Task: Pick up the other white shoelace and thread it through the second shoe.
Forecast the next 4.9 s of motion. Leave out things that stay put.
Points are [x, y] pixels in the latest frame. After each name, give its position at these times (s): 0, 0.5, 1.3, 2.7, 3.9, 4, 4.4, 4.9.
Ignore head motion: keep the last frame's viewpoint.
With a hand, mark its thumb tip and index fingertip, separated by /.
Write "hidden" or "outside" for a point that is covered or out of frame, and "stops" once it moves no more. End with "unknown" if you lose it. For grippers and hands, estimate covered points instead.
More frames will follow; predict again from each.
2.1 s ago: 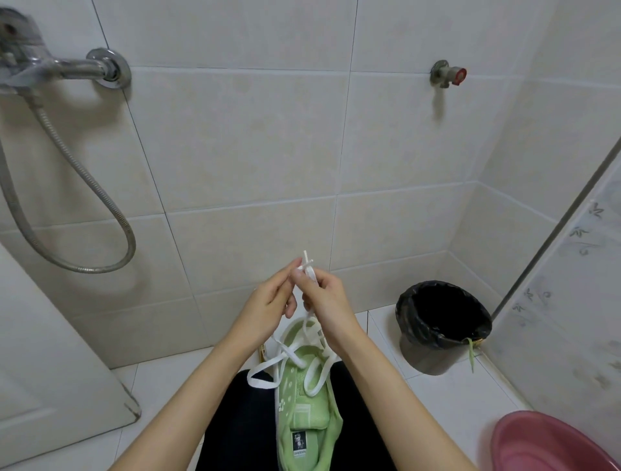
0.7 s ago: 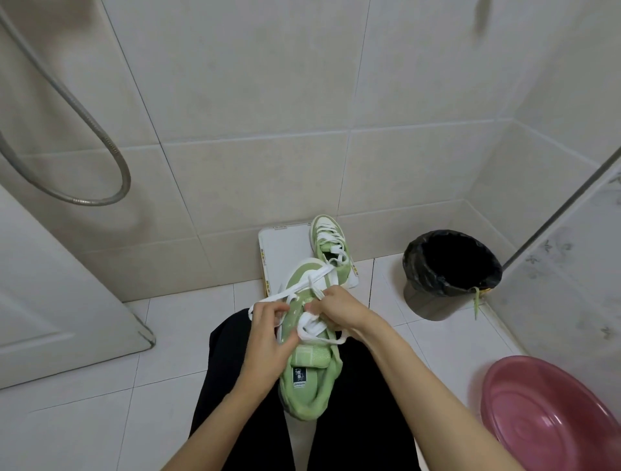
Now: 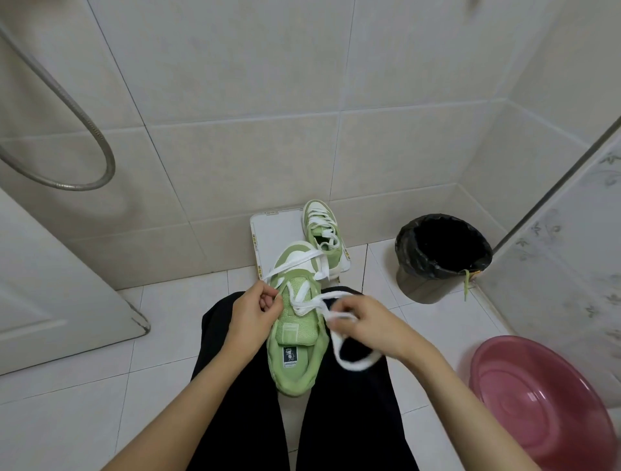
green and white sneaker: [297, 320] [296, 321] [295, 327] [297, 325] [291, 336] stops
white shoelace: [318, 304] [297, 291] [322, 332] [324, 315] [299, 149] [294, 144] [244, 262] [276, 298]
left hand: [280, 298]/[278, 300] [282, 299]/[278, 300] [279, 301]/[275, 309] [283, 298]/[277, 306] outside outside [233, 126]/[230, 152] [270, 253]/[266, 267]
right hand: [328, 323]/[333, 327] [289, 291]/[297, 297] [321, 354]/[336, 369] [314, 326]/[324, 331] outside outside [347, 231]/[347, 247] [324, 276]/[322, 278]

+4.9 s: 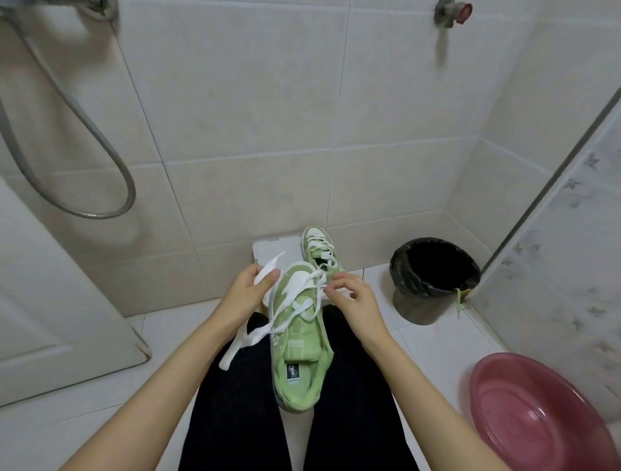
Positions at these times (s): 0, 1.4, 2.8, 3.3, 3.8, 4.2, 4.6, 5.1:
green and white sneaker: [300, 337] [300, 343] [298, 349] [303, 364] [299, 371] [301, 377] [300, 386] [294, 242]
white shoelace: [283, 309] [267, 232] [292, 368] [311, 355] [295, 335] [315, 355] [316, 358] [300, 299]
left hand: [277, 268]/[273, 281] [243, 50]/[260, 82] [306, 283]/[289, 269] [308, 284]/[291, 266] [306, 288]/[287, 274] [308, 280]/[284, 279] [305, 281]/[282, 280] [299, 182]/[318, 214]
right hand: [325, 289]/[324, 291] [311, 292]/[312, 300] [314, 394]/[308, 401] [324, 330]/[318, 335] [306, 320]/[310, 330] [317, 336]/[318, 347] [320, 363]/[326, 378] [328, 235]/[326, 230]

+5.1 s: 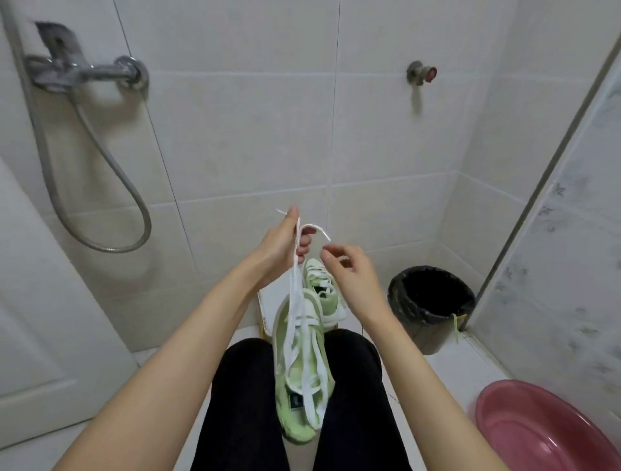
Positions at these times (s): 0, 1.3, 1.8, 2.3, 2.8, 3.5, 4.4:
white shoelace: [298, 311] [303, 132] [289, 158] [304, 261] [303, 326] stops
left hand: [295, 209]/[311, 235] outside outside [211, 60]/[227, 83] [292, 317]/[288, 315] [279, 339]/[274, 339] [299, 323]/[299, 322]
right hand: [321, 252]/[318, 248] outside outside [385, 1]/[387, 19] [321, 307]/[325, 313] [340, 338]/[339, 336] [315, 335]/[321, 338]

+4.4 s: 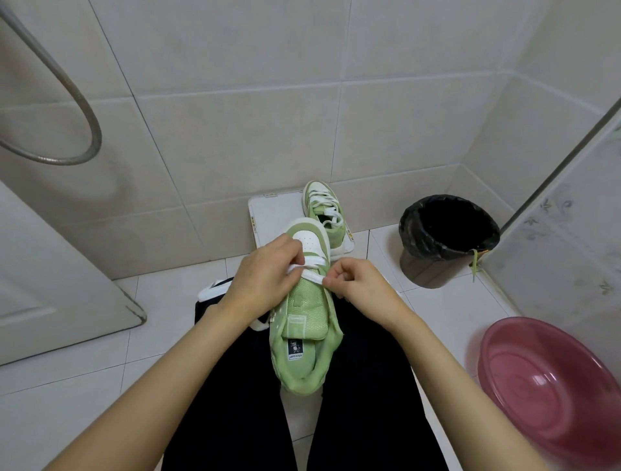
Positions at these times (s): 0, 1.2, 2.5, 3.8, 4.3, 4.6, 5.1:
green and white sneaker: [304, 309] [294, 315] [289, 329] [295, 312] stops
white shoelace: [310, 273] [303, 269] [229, 266] [277, 211] [280, 244] [289, 248] [287, 247]
left hand: [300, 266]/[300, 265] [298, 268]/[284, 282] [187, 260]/[201, 273] [184, 273]/[188, 295] [253, 260]/[259, 273] [273, 275]/[273, 279] [277, 270]/[273, 282]
right hand: [320, 279]/[328, 284] [318, 275]/[333, 283] [235, 265]/[238, 245] [318, 185]/[306, 186] [313, 266]/[307, 250] [295, 285]/[297, 282] [289, 281]/[290, 274]

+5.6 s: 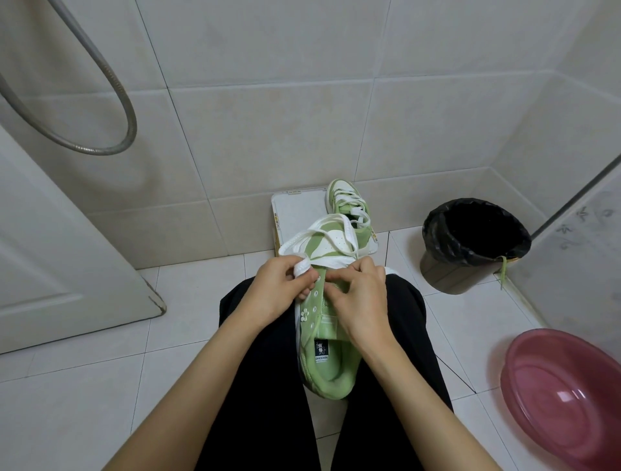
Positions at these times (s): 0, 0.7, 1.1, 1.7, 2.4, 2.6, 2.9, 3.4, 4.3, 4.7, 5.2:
white shoelace: [324, 246] [329, 256] [335, 267] [309, 262] [267, 264] [261, 258] [316, 271] [350, 279] [354, 279] stops
left hand: [316, 274]/[313, 281] [301, 267]/[304, 285] [292, 272]/[288, 291] [275, 263]/[285, 279] [181, 259]/[172, 257] [182, 243]/[187, 238] [327, 291]/[307, 260] [323, 296]/[322, 258] [316, 289]/[303, 255] [316, 292]/[312, 262] [321, 293]/[319, 266]
right hand: [321, 276]/[321, 269] [353, 289]/[355, 294] [385, 310]/[390, 317] [341, 284]/[351, 286] [349, 281]/[354, 289] [345, 280]/[350, 289] [343, 279]/[349, 286] [445, 305]/[448, 319] [464, 306]/[461, 320] [396, 302]/[390, 281] [416, 296]/[414, 303]

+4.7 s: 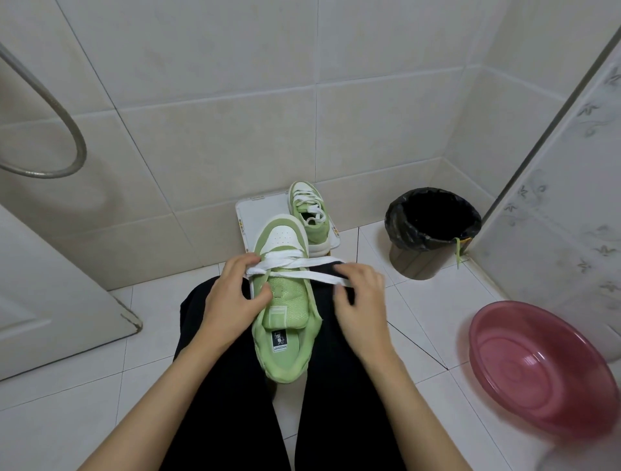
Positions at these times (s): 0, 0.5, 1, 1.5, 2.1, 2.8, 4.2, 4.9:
white shoelace: [301, 269] [303, 268] [302, 266] [331, 239] [311, 174] [335, 243] [295, 258] [299, 258]
left hand: [266, 284]/[261, 258] [266, 283]/[266, 260] [291, 261]/[292, 244] [317, 241]/[321, 231] [258, 152]/[266, 148] [330, 267]/[322, 273] [280, 279]/[282, 276] [296, 271]/[294, 266]
right hand: [338, 284]/[333, 266] [358, 278]/[356, 284] [323, 271]/[309, 256] [361, 230]/[353, 228] [408, 227]/[392, 221] [347, 205]/[320, 211] [309, 261]/[310, 261] [299, 260]/[307, 264]

